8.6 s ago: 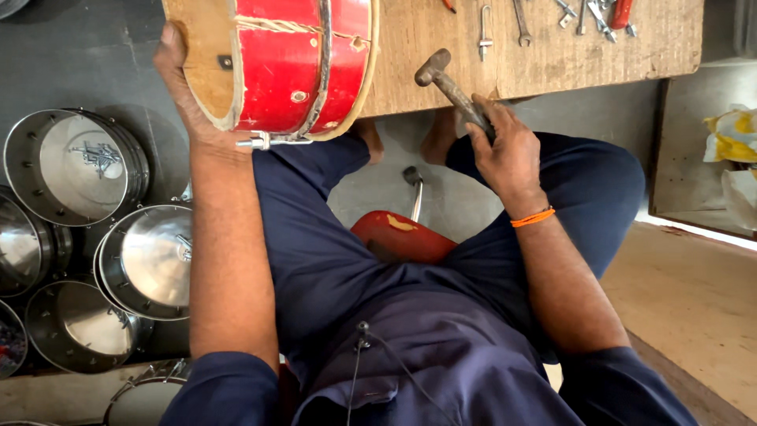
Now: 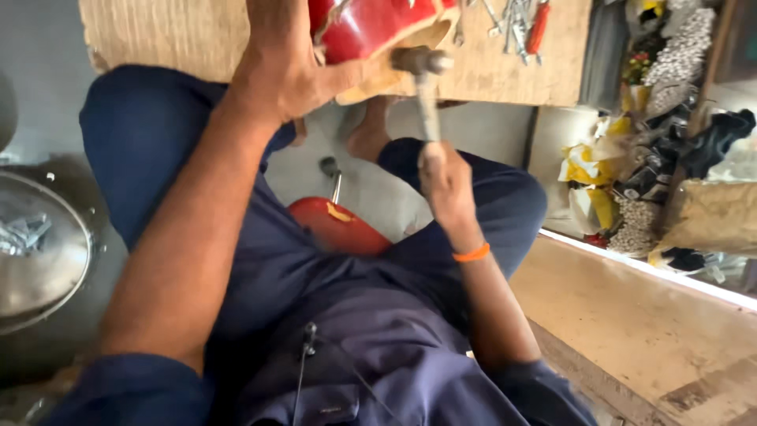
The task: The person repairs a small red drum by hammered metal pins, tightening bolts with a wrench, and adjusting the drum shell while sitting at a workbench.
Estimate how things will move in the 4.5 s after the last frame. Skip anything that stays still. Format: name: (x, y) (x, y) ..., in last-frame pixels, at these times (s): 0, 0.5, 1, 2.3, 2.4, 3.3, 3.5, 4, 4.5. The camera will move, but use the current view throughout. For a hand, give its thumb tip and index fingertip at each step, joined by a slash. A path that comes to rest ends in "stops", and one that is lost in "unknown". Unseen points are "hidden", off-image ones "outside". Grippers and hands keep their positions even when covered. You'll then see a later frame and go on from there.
small red drum: (378, 35) (364, 36) hidden (352, 123) (355, 121) (351, 115) (346, 114) (313, 93) (318, 76)
metal ball-peen hammer: (426, 97) (426, 80) (444, 60) (494, 105) stops
right hand: (435, 140)/(428, 162) (434, 130)/(423, 153) (454, 99)/(468, 105) (366, 244)/(425, 117) (368, 244)/(427, 116) (368, 253)/(455, 93) (365, 248)/(453, 89) (344, 222)/(417, 107) (404, 194)/(420, 118)

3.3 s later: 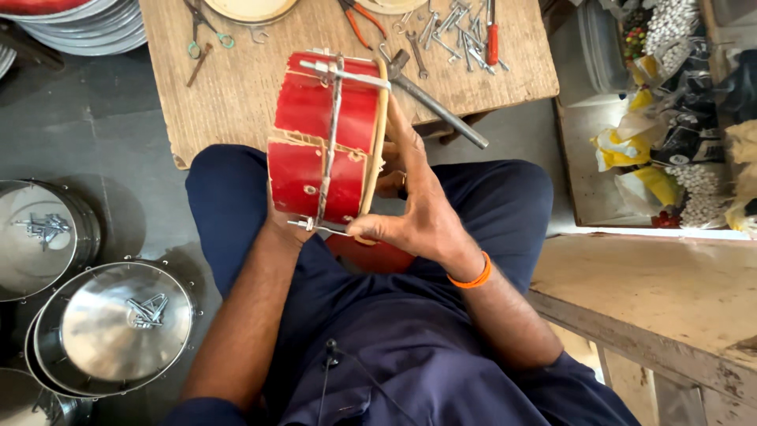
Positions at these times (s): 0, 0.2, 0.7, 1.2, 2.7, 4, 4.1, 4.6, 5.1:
small red drum: (328, 142) (321, 142) (291, 133) (314, 125) (202, 98) (307, 97) (304, 96) stops
metal ball-peen hammer: (431, 103) (431, 103) (431, 103) (431, 103) (438, 92) (421, 103) (411, 111) (376, 102) (411, 73)
left hand: (290, 142)/(339, 124) (289, 140)/(339, 121) (291, 149)/(336, 123) (262, 148)/(290, 122) (141, 107)/(135, 93) (303, 90)/(282, 90) (324, 106)/(301, 105) (344, 119)/(318, 120) (340, 127)/(315, 121)
right hand: (352, 241)/(397, 101) (343, 235)/(388, 98) (328, 220)/(345, 116) (375, 189)/(374, 127) (407, 102)/(420, 61) (425, 112)/(422, 119) (413, 116)/(415, 124) (379, 106)/(384, 94) (409, 83)/(404, 73)

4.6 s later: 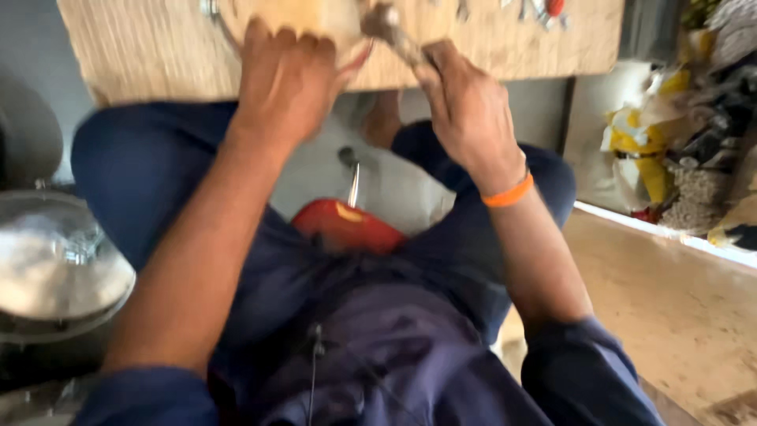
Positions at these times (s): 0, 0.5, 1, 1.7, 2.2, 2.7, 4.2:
small red drum: (302, 21) (304, 24) (296, 12) outside outside (251, 13) (260, 15)
metal ball-peen hammer: (412, 53) (463, 20) (415, 23) (426, 50) (438, 41) stops
left hand: (360, 63)/(326, 57) (352, 72)/(321, 58) (340, 72)/(313, 62) outside outside (253, 46)/(266, 24) (262, 38)/(289, 16)
right hand: (422, 66)/(429, 48) (467, 40)/(460, 22) (430, 62)/(429, 50) (428, 54)/(424, 11) (326, 79)/outside (336, 65)/(322, 10) (335, 42)/(339, 26)

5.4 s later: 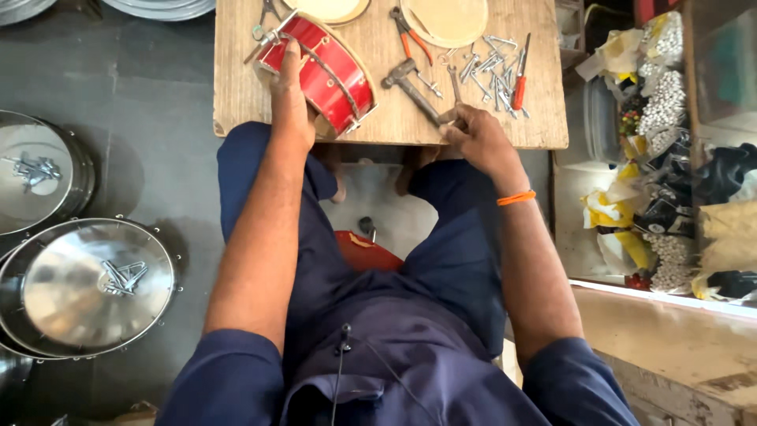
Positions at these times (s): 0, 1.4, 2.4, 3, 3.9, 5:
small red drum: (317, 73) (301, 31) (309, 34) (318, 29) (356, 36) (367, 31)
metal ball-peen hammer: (423, 104) (441, 12) stops
left hand: (289, 50)/(292, 44) outside (238, 11)/outside (255, 4)/outside (360, 48)/(367, 41) (338, 22)/outside
right hand: (444, 134)/(445, 125) (325, 104)/(349, 29) (353, 77)/(361, 37) (363, 81)/(368, 38) (397, 67)/(401, 31) (420, 44)/(431, 14)

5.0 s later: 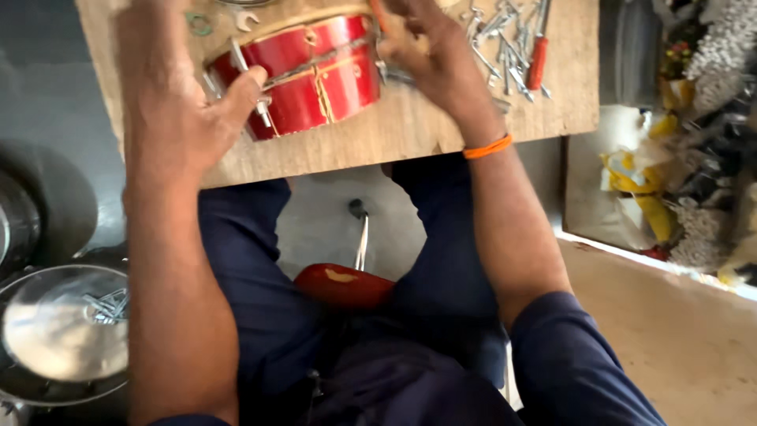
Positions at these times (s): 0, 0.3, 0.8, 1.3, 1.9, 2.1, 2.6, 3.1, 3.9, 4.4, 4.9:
small red drum: (298, 73) (290, 58) (227, 41) (247, 39) (297, 97) (305, 96) (293, 89) (311, 89) (315, 92) (317, 94) (318, 87)
metal ball-peen hammer: (408, 78) (427, 78) (467, 15) (572, 13) (526, 65) stops
small steel wrench: (438, 51) (438, 51) (438, 51) (438, 51) (438, 71) (442, 68) (438, 107) (323, 101) (300, 153) (387, 174) (376, 155)
left hand: (251, 70)/(222, 34) (225, 55)/(218, 53) (187, 73)/(191, 18) (212, 35)/outside (278, 84)/(224, 13) (304, 91)/(233, 3) (251, 27)/(261, 3) (275, 39)/(260, 1) unknown
right hand: (384, 53)/(395, 3) (439, 99)/(446, 71) (454, 65)/(468, 44) (556, 49)/(574, 38) (443, 81)/(459, 68) (446, 87)/(464, 75) (488, 72)/(484, 74) (370, 47)/(371, 49) (356, 169)/(348, 179) (419, 128)/(429, 60) (394, 146)/(387, 136)

